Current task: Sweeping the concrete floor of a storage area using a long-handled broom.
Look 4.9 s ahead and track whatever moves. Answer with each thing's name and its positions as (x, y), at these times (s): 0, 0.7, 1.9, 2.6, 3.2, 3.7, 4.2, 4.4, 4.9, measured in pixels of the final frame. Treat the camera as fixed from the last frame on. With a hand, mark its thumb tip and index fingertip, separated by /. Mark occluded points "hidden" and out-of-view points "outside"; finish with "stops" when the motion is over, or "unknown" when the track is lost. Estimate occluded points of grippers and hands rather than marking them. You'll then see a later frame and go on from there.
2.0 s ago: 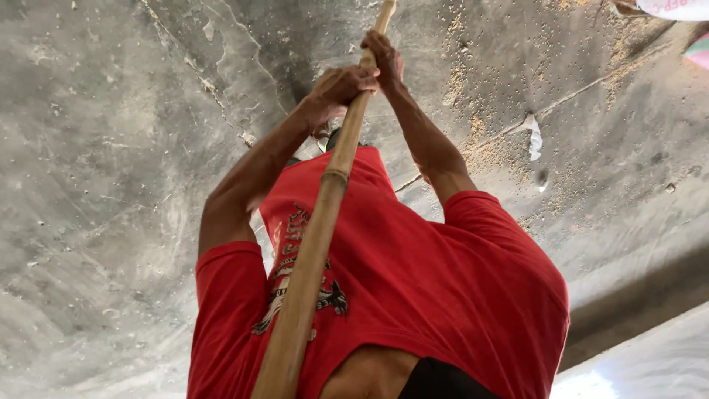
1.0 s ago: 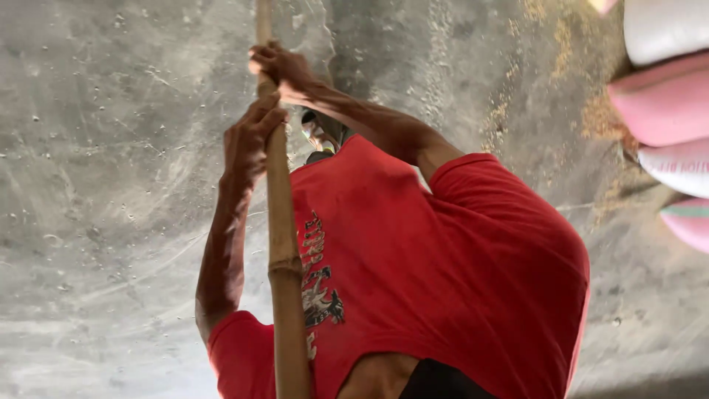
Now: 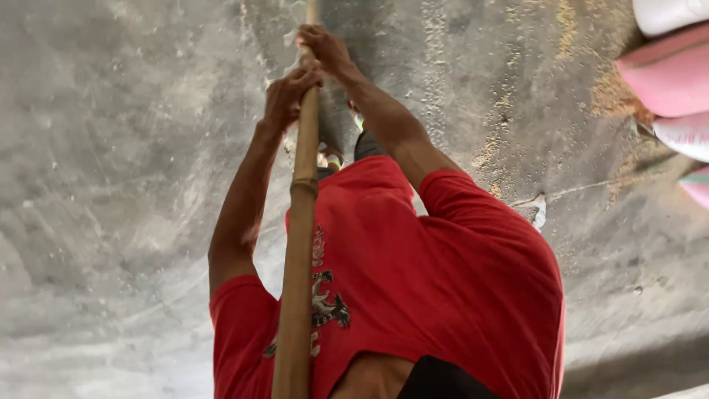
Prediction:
long bamboo-handled broom: (304, 186) (404, 165) (240, 265) (305, 155) (425, 102) (416, 184) (332, 344) (320, 359) (290, 316)
left hand: (315, 98)/(320, 81) (442, 85)/(465, 72) (173, 168)/(176, 160) (325, 50)/(331, 35) outside (469, 64)/(470, 30) (377, 339)/(362, 325) (344, 396)/(326, 385) outside
right hand: (305, 58)/(300, 48) (452, 40)/(453, 29) (164, 126)/(156, 124) (316, 24)/(313, 11) outside (460, 37)/(472, 31) (326, 161)/(338, 157) (287, 177)/(297, 178) (219, 180)/(224, 177)

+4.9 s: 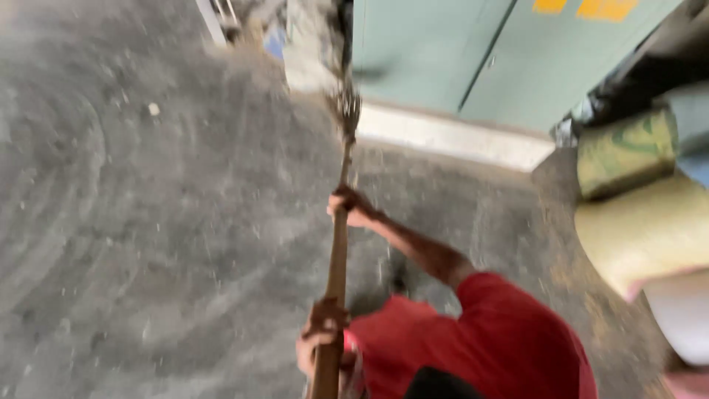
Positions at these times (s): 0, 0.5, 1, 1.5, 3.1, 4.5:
long bamboo-handled broom: (331, 305) (356, 271) (400, 287) (352, 303) (361, 301) (365, 244)
left hand: (359, 335)/(337, 324) (373, 298)/(364, 302) (429, 316)/(417, 312) (382, 321)/(372, 315) (381, 319)/(370, 320) (397, 245)/(386, 246)
right hand: (330, 212)/(335, 211) (372, 182)/(370, 180) (442, 218)/(442, 216) (388, 200)/(396, 200) (444, 239)/(447, 234) (406, 197)/(410, 192)

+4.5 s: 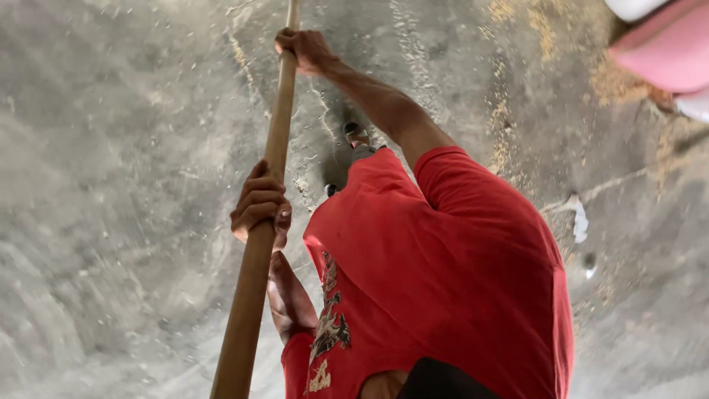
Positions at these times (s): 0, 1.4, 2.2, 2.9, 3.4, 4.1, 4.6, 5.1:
long bamboo-handled broom: (271, 177) (382, 141) (290, 224) (104, 368) (124, 329) (158, 237) (155, 172) outside
left hand: (287, 204)/(279, 208) (359, 185)/(320, 208) outside outside outside outside unknown
right hand: (285, 59)/(283, 51) outside (286, 9)/(281, 15) (55, 214)/(50, 232) (94, 195)/(79, 199) (152, 102)/(144, 107) (117, 148)/(88, 159) outside

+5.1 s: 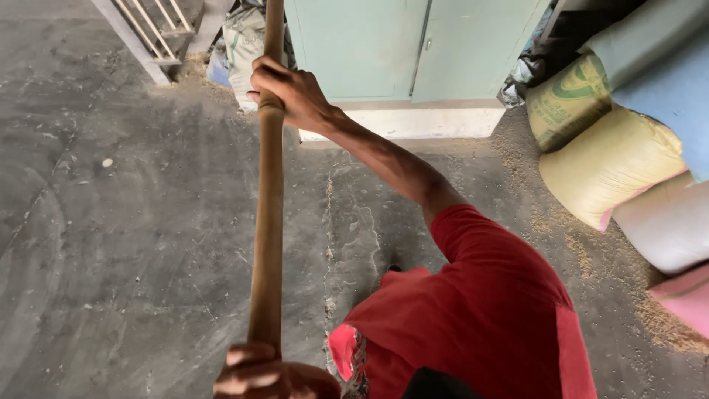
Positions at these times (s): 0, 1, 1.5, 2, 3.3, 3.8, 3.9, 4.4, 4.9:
long bamboo-handled broom: (271, 107) (364, 138) (349, 147) (301, 122) (302, 90) (328, 54) (360, 41) (491, 25) (362, 52)
right hand: (249, 98)/(263, 90) (347, 126)/(360, 123) (329, 120)/(346, 112) (294, 81)/(304, 78) (289, 39)/(303, 40) (316, 28)/(326, 24) (349, 16)/(357, 12) (491, 5)/(485, 18) (353, 27)/(363, 32)

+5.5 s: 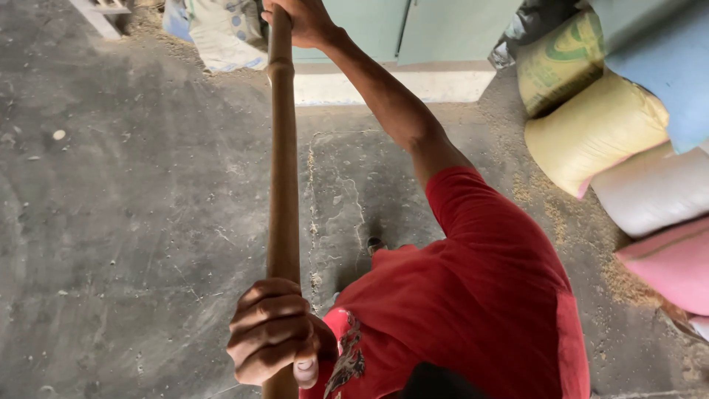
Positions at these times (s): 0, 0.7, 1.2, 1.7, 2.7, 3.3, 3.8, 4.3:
long bamboo-handled broom: (280, 70) (378, 62) outside outside (185, 121) (180, 132) (211, 113) (241, 96)
left hand: (312, 354)/(308, 338) (403, 331)/(380, 321) (491, 135)/(469, 134) (439, 174)/(423, 172) outside outside unknown
right hand: (264, 18)/(279, 17) (355, 13)/(366, 15) outside unknown

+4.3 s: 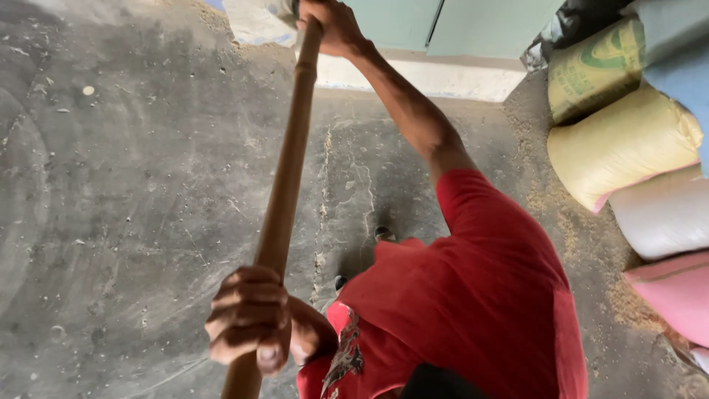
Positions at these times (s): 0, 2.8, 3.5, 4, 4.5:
long bamboo-handled broom: (306, 70) (335, 23) (348, 32) (285, 57) (275, 102)
left hand: (270, 323)/(277, 328) (193, 264)/(217, 269) (178, 278)/(206, 280) (165, 318)/(194, 312) (179, 359)/(209, 351)
right hand: (301, 29)/(310, 28) (364, 55)/(377, 56) (349, 165)/(364, 161) unknown

